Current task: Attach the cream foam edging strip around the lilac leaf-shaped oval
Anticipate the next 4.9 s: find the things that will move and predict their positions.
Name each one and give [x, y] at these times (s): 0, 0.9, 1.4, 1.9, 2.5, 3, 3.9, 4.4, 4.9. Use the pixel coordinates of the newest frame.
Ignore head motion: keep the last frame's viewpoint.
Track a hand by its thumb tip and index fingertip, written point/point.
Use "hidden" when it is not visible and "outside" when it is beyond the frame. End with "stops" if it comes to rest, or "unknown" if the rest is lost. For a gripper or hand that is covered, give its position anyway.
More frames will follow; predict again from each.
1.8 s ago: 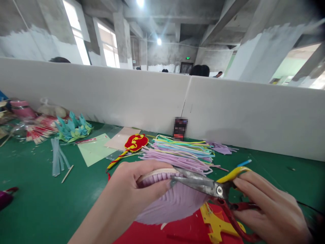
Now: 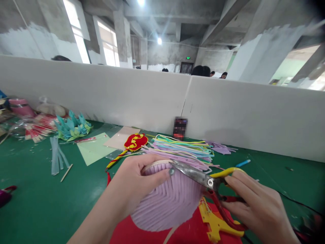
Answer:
lilac leaf-shaped oval with cream edging: [167, 197] [168, 190] [174, 190] [186, 195] [192, 207] [192, 203] [202, 217] [202, 206] [198, 204]
scissors with red and yellow handles: [211, 183] [242, 164] [227, 186] [235, 194] stops
left hand: [169, 169]/[173, 165] [168, 168]/[171, 169] [172, 169]/[176, 170] [180, 175]/[185, 174] [181, 175]/[190, 170] [182, 172]/[186, 161] [201, 195]/[206, 176] [212, 211]/[214, 183] [189, 184]/[188, 185]
right hand: [225, 189]/[223, 187] [230, 174]/[243, 176] [230, 195]/[229, 189] [219, 169]/[212, 168] [204, 187]/[209, 202] [203, 192]/[213, 207] [203, 189]/[205, 202] [205, 189]/[208, 200] [203, 189]/[210, 204]

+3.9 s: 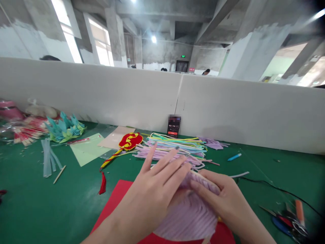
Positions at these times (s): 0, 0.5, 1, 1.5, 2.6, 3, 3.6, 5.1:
lilac leaf-shaped oval with cream edging: [187, 207] [188, 197] [185, 195] [178, 208] [177, 202] [181, 196] [187, 189] [189, 186]
left hand: [186, 187]/[192, 169] [195, 200]/[199, 175] [176, 177]/[176, 179] [173, 175]/[173, 184] [171, 167]/[170, 173] [173, 168]/[177, 159] [190, 191]/[195, 170] [194, 197]/[200, 170]
right hand: [189, 181]/[192, 193] [192, 181]/[195, 191] [189, 181]/[196, 195] [196, 174]/[192, 176] [228, 159]/[211, 170] [189, 176]/[183, 178] [192, 177]/[188, 183] [193, 179]/[182, 169]

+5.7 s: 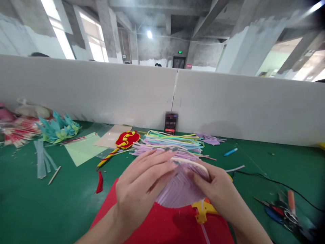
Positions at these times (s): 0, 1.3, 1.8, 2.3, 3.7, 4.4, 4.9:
lilac leaf-shaped oval with cream edging: [180, 183] [183, 196] [183, 195] [184, 190] [176, 182] [175, 191] [176, 190]
left hand: [169, 170]/[175, 170] [190, 188]/[195, 166] [186, 182]/[190, 161] [183, 180]/[191, 164] [171, 170]/[173, 170] [174, 173]/[176, 177] [175, 174]/[177, 179]
right hand: [185, 171]/[180, 173] [186, 173]/[184, 178] [186, 170]/[179, 169] [189, 167]/[181, 162] [190, 172]/[186, 170] [186, 175]/[182, 176] [187, 175]/[184, 177]

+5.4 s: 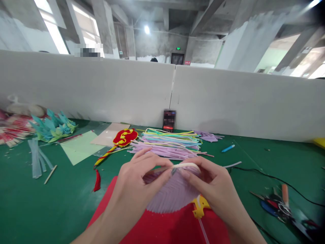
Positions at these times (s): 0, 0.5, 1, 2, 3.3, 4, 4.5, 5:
left hand: [171, 168]/[173, 172] [171, 169]/[173, 173] [170, 169]/[173, 174] [170, 169]/[172, 174] [165, 168]/[171, 172] [168, 169]/[172, 173] [175, 172]/[177, 179] [166, 167]/[171, 170]
right hand: [180, 172]/[178, 169] [181, 171]/[179, 170] [181, 171]/[178, 170] [186, 167]/[182, 170] [181, 172]/[179, 171] [182, 168]/[181, 172] [185, 163]/[183, 175] [181, 170]/[178, 171]

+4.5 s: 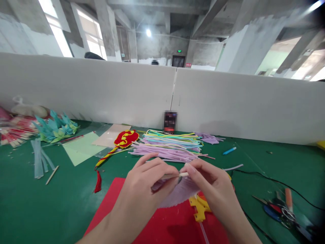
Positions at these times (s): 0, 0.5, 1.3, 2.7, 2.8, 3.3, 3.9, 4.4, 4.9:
left hand: [176, 174]/[178, 182] [167, 169]/[172, 173] [168, 170]/[173, 174] [173, 173]/[177, 179] [172, 174]/[176, 179] [166, 168]/[171, 170] [171, 170]/[171, 177] [172, 173]/[170, 177] [170, 168]/[171, 176]
right hand: [186, 166]/[184, 178] [182, 172]/[179, 174] [182, 173]/[179, 176] [185, 176]/[182, 180] [185, 176]/[182, 180] [181, 171]/[180, 178] [176, 178]/[176, 183] stops

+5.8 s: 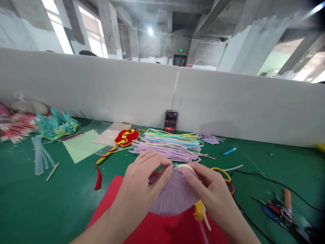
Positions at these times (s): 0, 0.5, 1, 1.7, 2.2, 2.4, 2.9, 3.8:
lilac leaf-shaped oval with cream edging: [173, 190] [171, 192] [174, 191] [178, 191] [175, 186] [175, 182] [180, 185] [178, 185]
left hand: [170, 166]/[172, 174] [172, 167]/[171, 175] [171, 166]/[174, 173] [176, 175]/[186, 167] [171, 166]/[180, 162] [171, 164]/[178, 158] [176, 172]/[185, 154] [174, 169]/[183, 160]
right hand: [182, 170]/[178, 181] [177, 176]/[169, 178] [179, 175]/[174, 182] [182, 171]/[174, 170] [183, 169]/[176, 171] [184, 167]/[176, 166] [192, 161]/[182, 159] [187, 166]/[181, 166]

